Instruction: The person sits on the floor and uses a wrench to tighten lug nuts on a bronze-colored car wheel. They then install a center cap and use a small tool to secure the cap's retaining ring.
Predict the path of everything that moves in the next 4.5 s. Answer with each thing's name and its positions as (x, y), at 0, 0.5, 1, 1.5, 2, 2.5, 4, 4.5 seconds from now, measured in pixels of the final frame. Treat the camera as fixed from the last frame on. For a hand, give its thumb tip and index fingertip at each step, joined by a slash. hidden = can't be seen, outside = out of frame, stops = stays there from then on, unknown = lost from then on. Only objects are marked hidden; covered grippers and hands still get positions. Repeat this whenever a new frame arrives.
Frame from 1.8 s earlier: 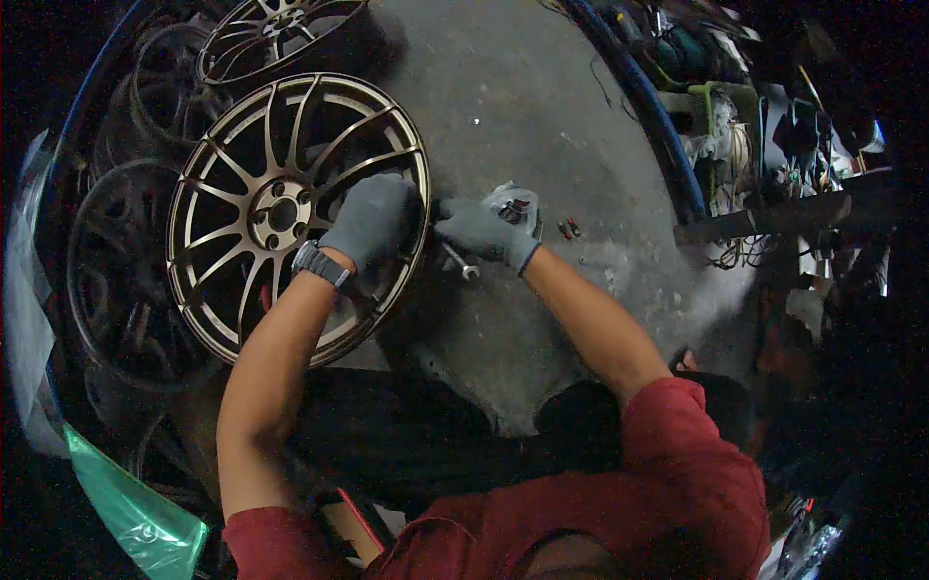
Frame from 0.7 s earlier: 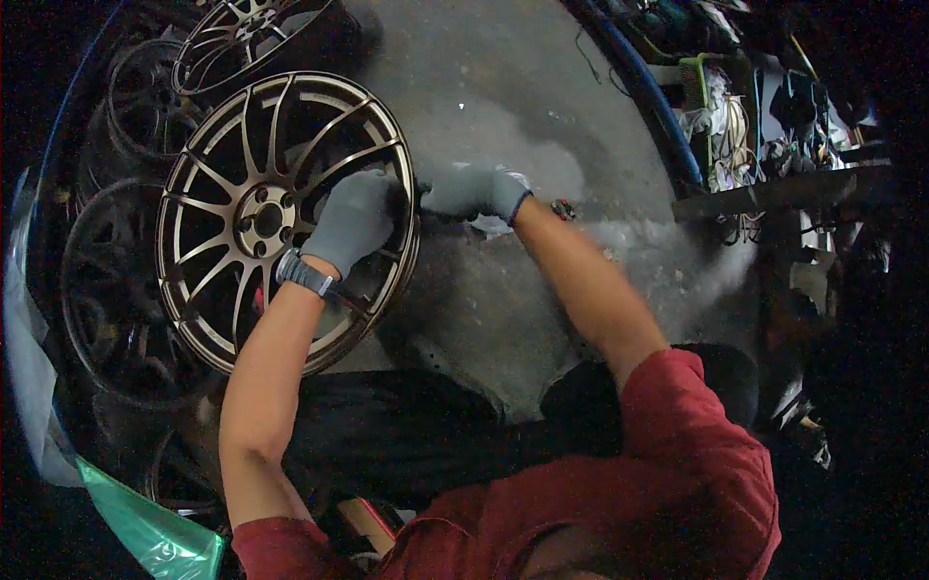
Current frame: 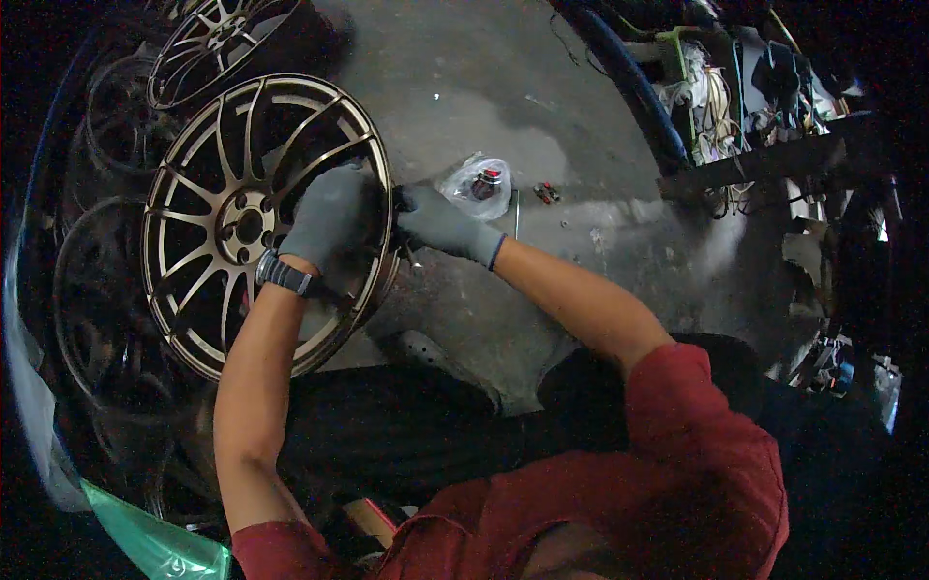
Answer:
silver combination wrench: (405, 245) (439, 212) (424, 233) (409, 253) (444, 214) (429, 235) (442, 208) (420, 244)
right hand: (392, 219)/(385, 220) (399, 200)/(406, 203) (405, 215)/(409, 217) (396, 223)/(387, 222) (408, 209)/(405, 218) (402, 218)/(398, 219) (398, 195)/(404, 196) (397, 213)/(392, 199)

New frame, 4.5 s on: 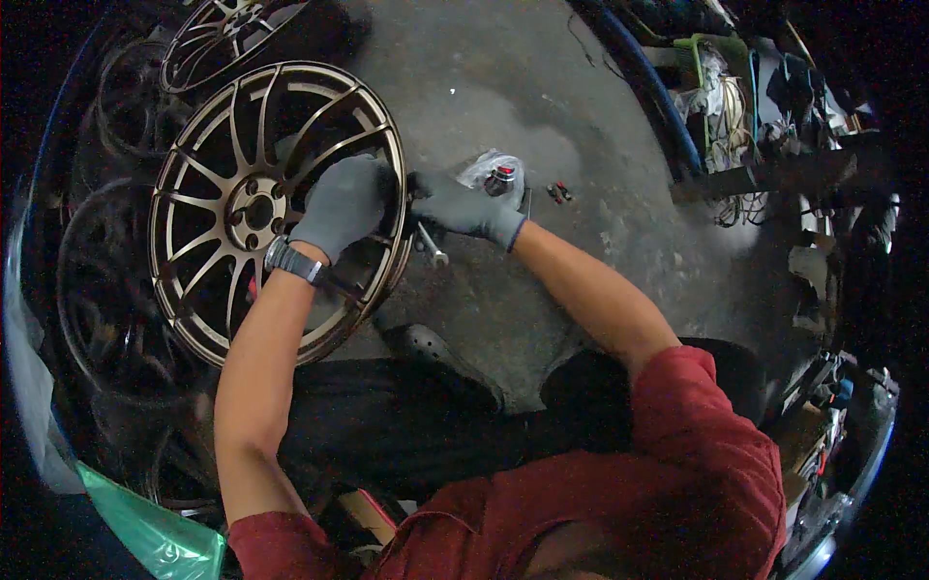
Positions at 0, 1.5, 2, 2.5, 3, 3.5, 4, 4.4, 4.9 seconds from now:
silver combination wrench: (427, 239) (435, 239) (425, 242) (447, 202) (433, 242) (432, 236) (439, 223) (451, 187) (470, 233)
left hand: (374, 192)/(379, 179) (372, 196)/(379, 175) (375, 189)/(379, 184) (377, 188)/(379, 182) (375, 186)/(375, 182) (374, 187)/(374, 183) (370, 184)/(375, 181) (375, 186)/(380, 182) (354, 172)/(359, 166)
right hand: (404, 208)/(400, 194) (413, 212)/(406, 204) (407, 213)/(398, 206) (414, 195)/(416, 205) (414, 215)/(418, 212) (408, 215)/(407, 211) (413, 205)/(410, 212) (412, 192)/(416, 197) (447, 223)/(451, 217)

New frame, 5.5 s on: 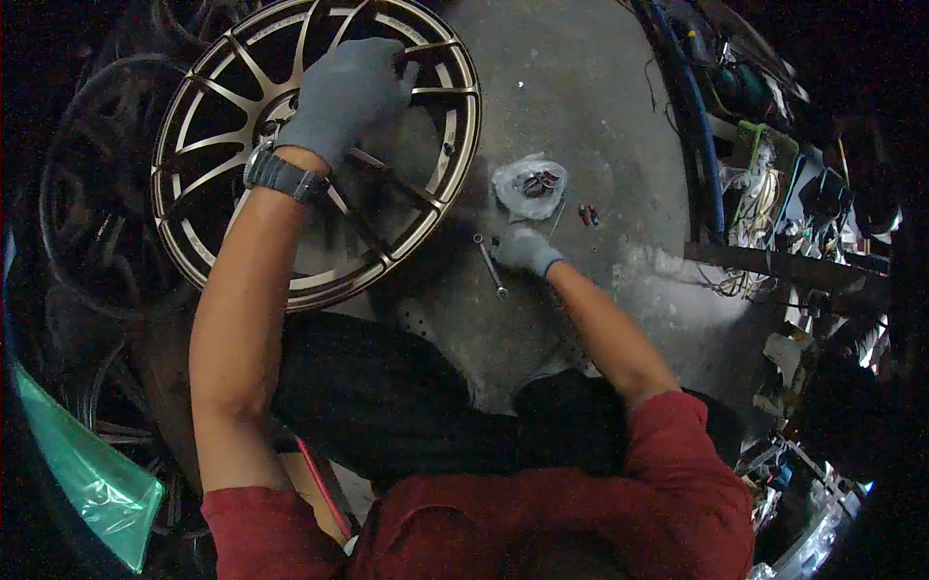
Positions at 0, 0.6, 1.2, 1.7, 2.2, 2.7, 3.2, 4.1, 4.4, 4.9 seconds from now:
left hand: (409, 70)/(402, 53) (402, 4)/outside (433, 26)/(437, 3) (409, 1)/outside (266, 5)/outside (307, 52)/(309, 40) (346, 56)/(347, 47) (386, 45)/(387, 42) (369, 51)/(374, 43) (385, 49)/(387, 42)
right hand: (492, 243)/(497, 234) (627, 235)/(631, 237) (592, 247)/(602, 251) (499, 171)/(492, 158) (469, 166)/(460, 147) (460, 179)/(455, 162) (474, 158)/(455, 149) (475, 147)/(444, 139) (464, 148)/(439, 147) (443, 160)/(430, 158)

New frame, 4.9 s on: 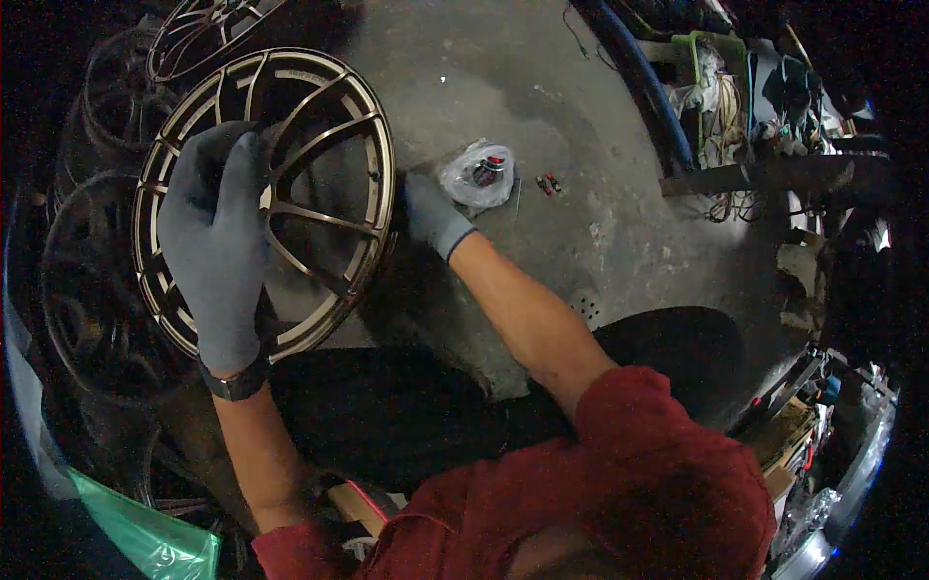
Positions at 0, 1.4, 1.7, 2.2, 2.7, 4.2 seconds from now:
left hand: (247, 140)/(252, 129) (272, 136)/(280, 132) (275, 136)/(283, 130) (276, 137)/(285, 132) (308, 142)/(312, 135) (373, 170)/(372, 171)
right hand: (383, 184)/(372, 185) (397, 162)/(370, 164) (398, 166)/(373, 169) (399, 163)/(373, 164) (402, 170)/(374, 169) (395, 193)/(381, 179)

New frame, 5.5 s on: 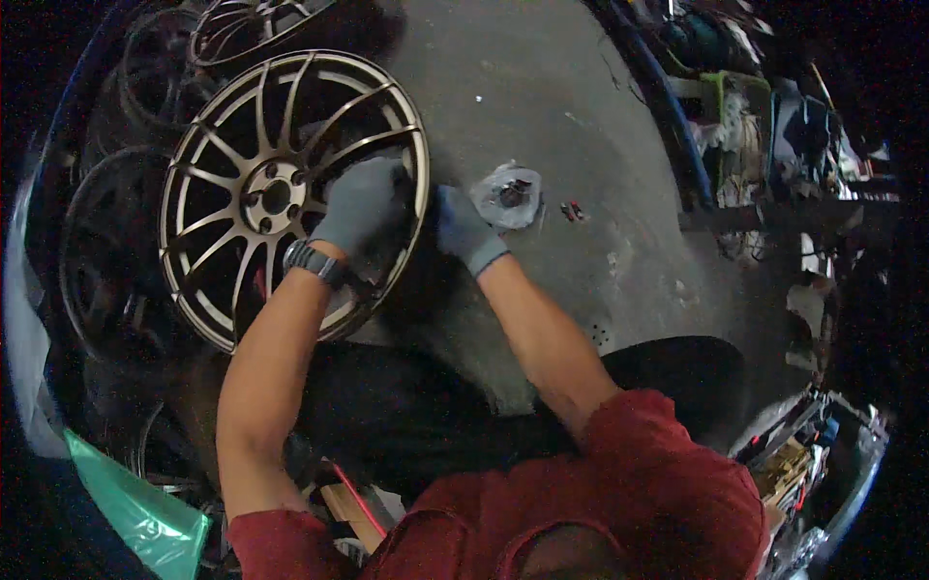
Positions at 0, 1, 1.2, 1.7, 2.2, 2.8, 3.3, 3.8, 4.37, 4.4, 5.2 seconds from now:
silver combination wrench: (485, 281) (485, 281) (485, 281) (485, 281) (470, 265) (446, 238) (446, 241) (445, 243) (466, 218) (465, 218) (451, 239)
right hand: (420, 186)/(396, 187) (410, 199)/(396, 187) (417, 191)/(398, 190) (460, 208)/(460, 201) (475, 269)/(473, 240) (435, 194)/(424, 184) (432, 197)/(425, 185) (422, 193)/(415, 185) (427, 187)/(431, 194) (426, 187)/(432, 194) (428, 194)/(417, 184)

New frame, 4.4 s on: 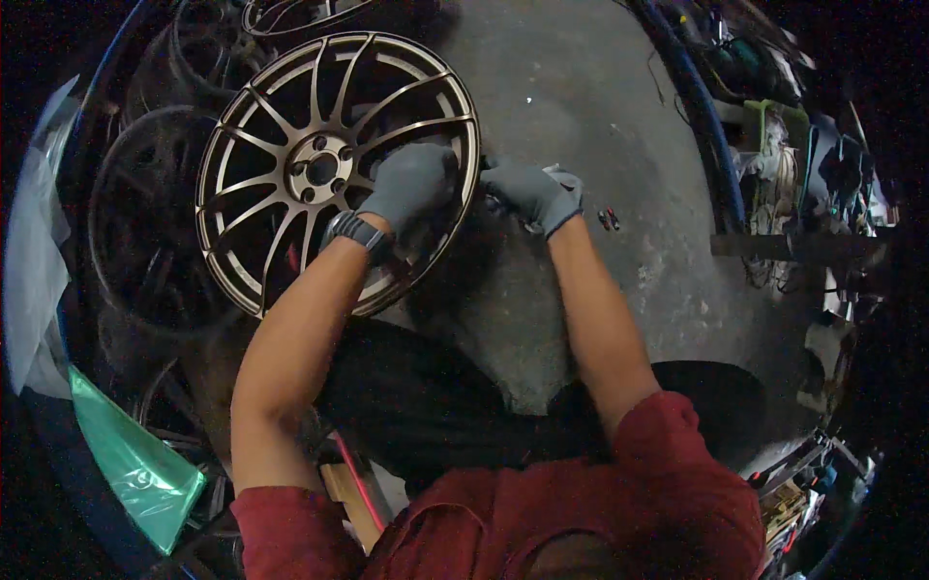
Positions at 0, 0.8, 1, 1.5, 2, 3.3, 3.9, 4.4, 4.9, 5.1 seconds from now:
silver combination wrench: (509, 212) (494, 230) (501, 223) (506, 231) hidden hidden hidden (516, 275) stops
left hand: (449, 175)/(449, 171) (448, 174)/(449, 172) (449, 173)/(450, 173) (448, 172)/(448, 169) (468, 142)/(459, 134) (549, 189)/(555, 186) (624, 39)/(610, 21) (303, 158)/(301, 144) (290, 143)/(285, 135) (371, 204)/(367, 189)
right hand: (472, 178)/(477, 186) (474, 185)/(464, 175) (469, 180)/(463, 185) (477, 187)/(477, 184) (505, 257)/(514, 231) (580, 201)/(592, 182) (604, 168)/(611, 158) (603, 146)/(608, 143) (617, 144)/(619, 141) (616, 131)/(615, 129)

